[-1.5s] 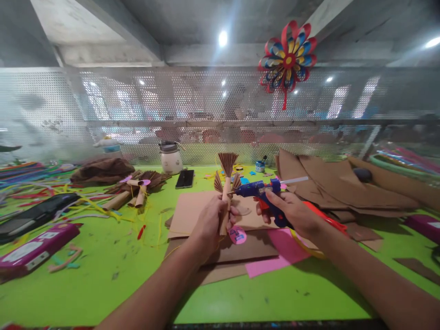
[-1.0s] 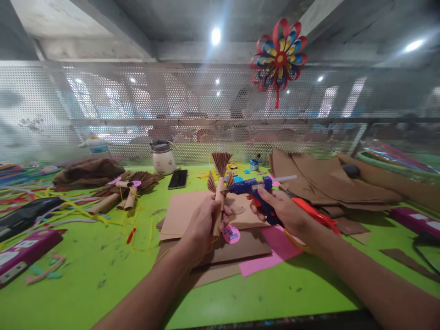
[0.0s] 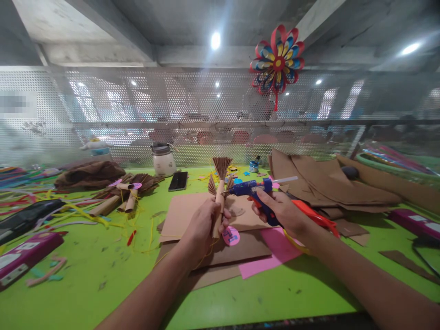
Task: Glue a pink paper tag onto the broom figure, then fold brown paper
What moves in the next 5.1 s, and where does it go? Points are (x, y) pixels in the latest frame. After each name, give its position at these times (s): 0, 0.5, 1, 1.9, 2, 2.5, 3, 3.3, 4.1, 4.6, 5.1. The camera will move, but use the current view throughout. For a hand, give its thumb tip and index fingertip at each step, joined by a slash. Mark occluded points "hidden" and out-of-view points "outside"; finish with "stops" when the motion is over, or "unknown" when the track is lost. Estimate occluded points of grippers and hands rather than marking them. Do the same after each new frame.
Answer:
blue hot glue gun: (255, 188) (254, 190) (253, 190) (253, 190) (254, 190) (258, 187) (262, 189) (255, 191) (262, 198) stops
round pink paper tag: (230, 237) (230, 237) (230, 237) (230, 237) (230, 237) (230, 237) (230, 237) (230, 237) (306, 278) (309, 280) (301, 263)
left hand: (221, 207)/(225, 211) (220, 206)/(224, 212) (222, 208)/(228, 215) (222, 207)/(227, 215) (222, 207)/(228, 215) (216, 205)/(219, 205) (216, 205)/(217, 206) (215, 206)/(217, 207) (219, 206)/(221, 204) stops
right hand: (257, 192)/(254, 204) (254, 193)/(257, 212) (255, 194)/(255, 213) (254, 193)/(254, 214) (256, 193)/(254, 212) (261, 189)/(254, 205) (260, 193)/(261, 191) (260, 196)/(256, 188) (310, 290)/(306, 273) (310, 283)/(314, 284) (317, 276)/(308, 275)

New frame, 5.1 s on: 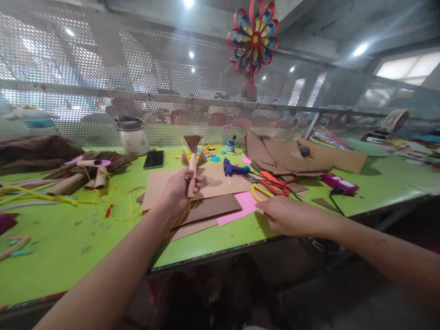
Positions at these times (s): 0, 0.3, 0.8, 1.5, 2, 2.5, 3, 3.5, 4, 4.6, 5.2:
brown paper broom figure: (192, 166) (193, 165) (200, 170) (201, 173) stops
round pink paper tag: (260, 210) (264, 210) (226, 169) (202, 170) stops
left hand: (194, 175)/(197, 174) (194, 176)/(197, 175) (201, 181)/(204, 185) (206, 185)/(208, 184) (204, 177)/(210, 182) (205, 178)/(210, 183) (202, 178)/(207, 183) (205, 179)/(211, 183) (207, 180)/(211, 183) (208, 180)/(211, 181) (206, 177)/(210, 182)
right hand: (270, 217)/(264, 219) (265, 207)/(270, 211) (232, 171)/(229, 172) (208, 173)/(202, 174) (207, 174)/(203, 175) (209, 173)/(203, 174) (218, 172)/(213, 169) (209, 171)/(214, 180) (208, 172)/(214, 180) (208, 171)/(214, 181) (205, 173)/(212, 185)

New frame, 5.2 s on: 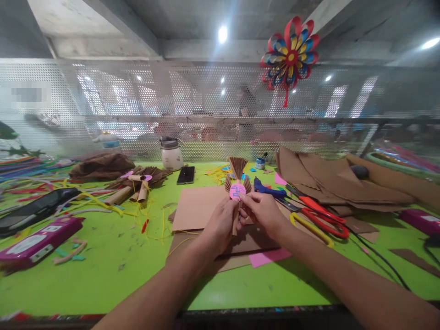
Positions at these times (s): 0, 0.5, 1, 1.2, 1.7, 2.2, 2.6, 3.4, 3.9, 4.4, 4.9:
brown paper broom figure: (237, 193) (238, 194) (236, 194) (238, 193) (242, 194) (244, 192) (243, 189) (242, 188) (229, 179) (227, 178) (229, 181)
blue hot glue gun: (266, 190) (266, 190) hidden hidden hidden hidden hidden hidden hidden (260, 187) (266, 177)
round pink paper tag: (237, 192) (238, 192) (236, 191) (237, 190) (241, 191) (243, 189) (241, 187) (240, 186) (226, 177) stops
left hand: (240, 200)/(245, 205) (241, 200)/(244, 205) (236, 200)/(242, 207) (237, 200)/(243, 207) (240, 200)/(246, 204) (241, 200)/(247, 203) (240, 199)/(248, 200) (239, 197)/(247, 198) (227, 189)/(232, 189) (227, 188)/(231, 189) (227, 191)/(234, 193)
right hand: (240, 196)/(246, 210) (239, 195)/(247, 210) (254, 181)/(256, 192) (255, 181)/(254, 182) (256, 185)/(257, 183) (261, 182)/(261, 180) (260, 181)/(256, 177) (249, 189)/(252, 188) (286, 164)/(289, 163) (271, 198)/(268, 192) (273, 187)/(271, 179)

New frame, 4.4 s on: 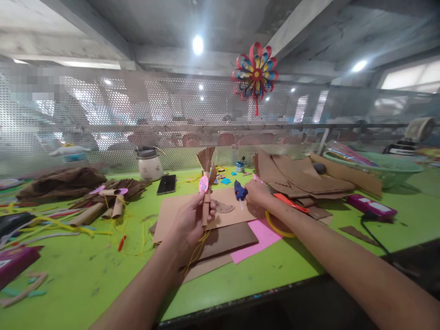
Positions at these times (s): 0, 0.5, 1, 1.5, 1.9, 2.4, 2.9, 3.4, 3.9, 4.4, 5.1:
brown paper broom figure: (206, 185) (209, 188) (206, 188) (208, 189) (209, 189) (209, 189) (208, 188) (209, 188) (211, 190) (225, 197) (220, 196)
blue hot glue gun: (240, 191) (244, 181) (242, 180) (240, 181) (239, 181) (239, 182) (240, 180) (244, 183) (238, 197) (245, 198) (245, 198)
round pink paper tag: (203, 184) (206, 186) (203, 185) (205, 186) (206, 186) (205, 186) (205, 185) (205, 185) (208, 187) (222, 196) (218, 195)
left hand: (207, 195)/(211, 195) (208, 197)/(214, 199) (204, 195)/(209, 199) (207, 196)/(213, 198) (208, 196)/(213, 198) (208, 196)/(213, 198) (207, 196)/(212, 198) (208, 196)/(212, 198) (209, 198)/(215, 201) (220, 204)/(226, 210) (219, 204)/(225, 207)
right hand: (251, 200)/(247, 194) (251, 190)/(249, 182) (247, 188)/(242, 197) (242, 188)/(241, 200) (241, 187)/(247, 202) (241, 188)/(248, 203) (242, 186)/(248, 201) (240, 190)/(244, 190) (244, 194)/(241, 188) (239, 181)/(239, 184) (232, 192)/(231, 195)

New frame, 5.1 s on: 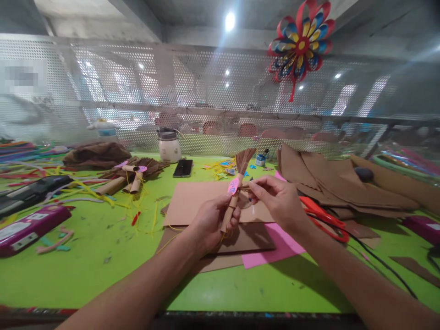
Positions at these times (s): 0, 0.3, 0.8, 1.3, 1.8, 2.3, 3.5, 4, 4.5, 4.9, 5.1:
brown paper broom figure: (236, 189) (229, 186) (231, 186) (230, 185) (230, 185) (231, 185) (227, 175) (228, 178) (221, 181) stops
blue hot glue gun: (272, 198) (272, 198) (272, 198) (272, 198) (272, 198) (272, 198) (258, 192) (257, 191) (256, 192) (277, 165) (259, 177)
round pink paper tag: (233, 187) (227, 183) (228, 184) (226, 183) (228, 183) (227, 183) (229, 176) (231, 178) (226, 180) stops
left hand: (234, 197)/(240, 201) (229, 193)/(234, 199) (229, 193)/(234, 197) (230, 192)/(235, 191) (231, 192)/(235, 189) (232, 193)/(235, 191) (230, 189)/(229, 189) (234, 193)/(230, 192) (229, 194)/(227, 193) stops
right hand: (252, 187)/(250, 189) (240, 202)/(233, 194) (237, 205)/(232, 188) (233, 210)/(229, 189) (233, 212)/(230, 191) (230, 216)/(230, 191) (262, 182)/(261, 186) (264, 186)/(262, 188) (267, 198)/(263, 191) (275, 175)/(267, 177) (265, 184)/(256, 197)

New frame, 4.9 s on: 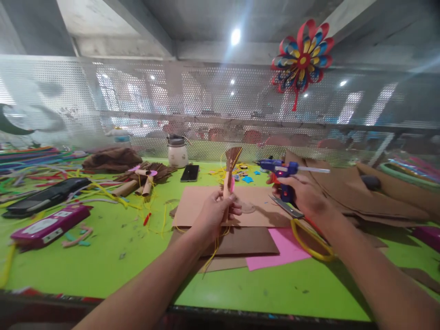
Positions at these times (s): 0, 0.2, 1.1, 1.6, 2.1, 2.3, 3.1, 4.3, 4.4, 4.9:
brown paper broom figure: (228, 183) (227, 182) (227, 183) (226, 183) (225, 183) (226, 182) (243, 184) (244, 189) stops
blue hot glue gun: (280, 171) (264, 182) (258, 186) (257, 185) (261, 182) (272, 173) (257, 194) hidden hidden hidden
round pink paper tag: (232, 183) (230, 183) (231, 185) (230, 185) (230, 183) (230, 183) (248, 191) (248, 195) stops
left hand: (235, 197)/(232, 197) (234, 196)/(231, 198) (235, 196)/(234, 198) (234, 196)/(233, 198) (234, 193)/(231, 199) (234, 194)/(233, 199) (247, 202)/(242, 204) stops
right hand: (279, 180)/(272, 182) (269, 188)/(261, 201) (257, 196)/(258, 206) (257, 196)/(258, 205) (261, 191)/(260, 202) (268, 182)/(267, 191) (255, 185)/(253, 183) (251, 191)/(253, 195) (251, 192)/(252, 195) (247, 200)/(244, 194)

